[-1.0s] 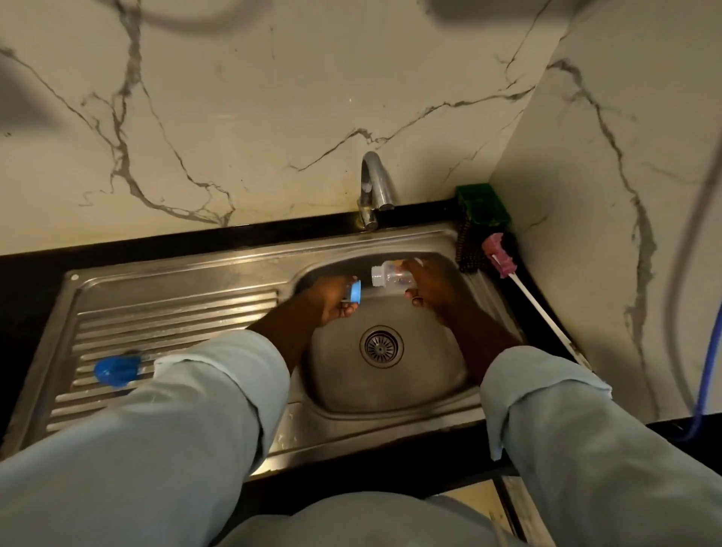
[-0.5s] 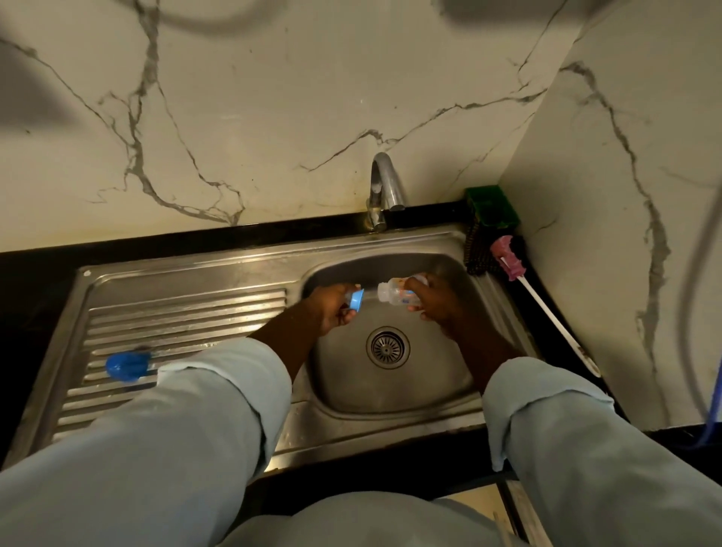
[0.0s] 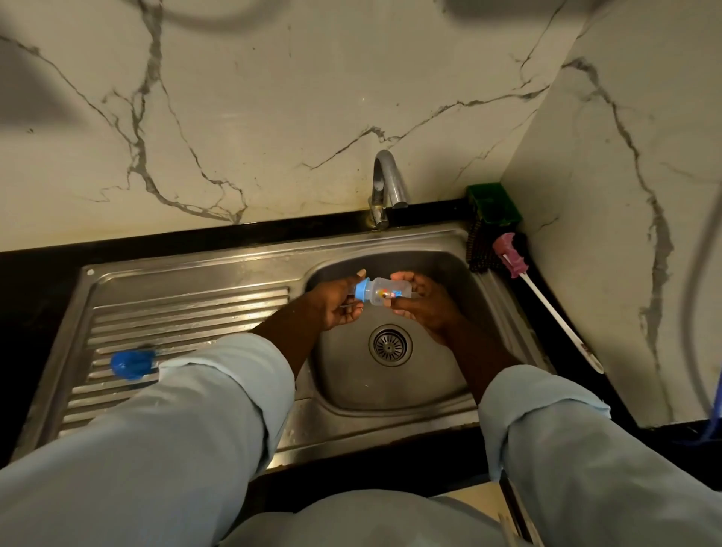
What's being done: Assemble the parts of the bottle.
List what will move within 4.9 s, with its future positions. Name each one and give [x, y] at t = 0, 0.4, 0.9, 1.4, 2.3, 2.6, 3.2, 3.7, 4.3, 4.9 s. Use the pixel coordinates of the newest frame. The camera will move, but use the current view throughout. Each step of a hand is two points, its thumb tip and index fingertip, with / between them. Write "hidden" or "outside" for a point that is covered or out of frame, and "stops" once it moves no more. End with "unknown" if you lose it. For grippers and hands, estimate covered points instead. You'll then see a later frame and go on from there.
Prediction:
clear baby bottle body: [390, 292] [394, 295] [392, 293] [385, 297] [379, 294] [375, 296] [356, 304] [219, 318] [52, 363] [68, 366]
blue collar ring with clear nipple: [362, 290] [372, 290] [369, 288] [362, 285] [362, 284] [362, 290] [337, 280] [218, 296] [66, 350] [84, 354]
blue dome bottle cap: [132, 363] [132, 363] [132, 363] [132, 363] [132, 363] [132, 363] [132, 363] [132, 363] [130, 363] [148, 316]
left hand: [367, 273]/[364, 292] [377, 279]/[372, 280] [373, 279]/[372, 278] [366, 277]/[364, 276] [365, 275]/[363, 278] [364, 278]/[361, 284] [353, 278]/[357, 293] [238, 303]/[220, 306] [87, 359]/[62, 352] [99, 366]/[83, 355]
right hand: [385, 302]/[392, 280] [405, 274]/[394, 298] [408, 272]/[391, 293] [405, 282]/[396, 292] [395, 277]/[380, 302] [380, 286]/[387, 291] [361, 284]/[350, 300] [270, 323]/[271, 321] [129, 383]/[134, 337] [129, 330]/[141, 309]

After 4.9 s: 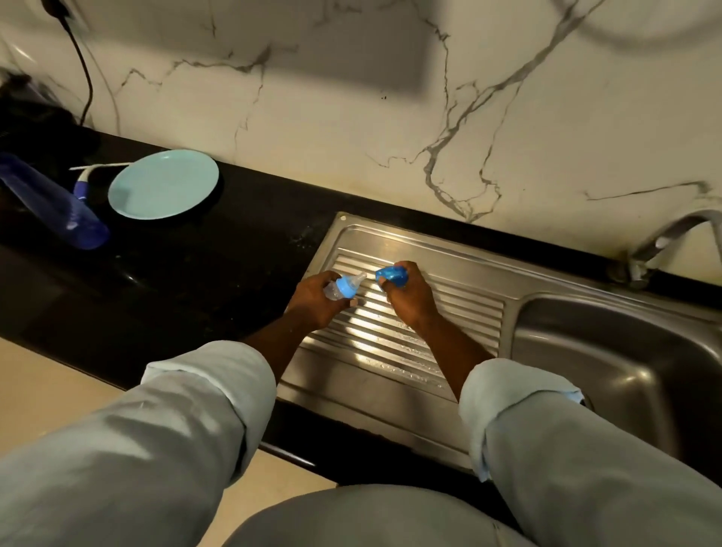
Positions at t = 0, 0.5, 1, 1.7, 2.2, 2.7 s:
clear baby bottle body: [334, 291] [373, 307] [367, 301] [279, 259] [252, 271] [256, 271]
blue collar ring with clear nipple: [346, 286] [386, 306] [380, 298] [288, 245] [262, 262] [264, 266]
blue dome bottle cap: [391, 276] [404, 295] [396, 289] [293, 229] [277, 250] [275, 254]
left hand: [354, 301]/[344, 287] [390, 323]/[382, 303] [387, 313]/[381, 293] [297, 260]/[288, 242] [272, 278]/[264, 257] [273, 271]/[270, 258]
right hand: [379, 282]/[391, 269] [395, 307]/[402, 288] [385, 302]/[393, 284] [291, 254]/[315, 243] [277, 261]/[298, 228] [265, 261]/[269, 239]

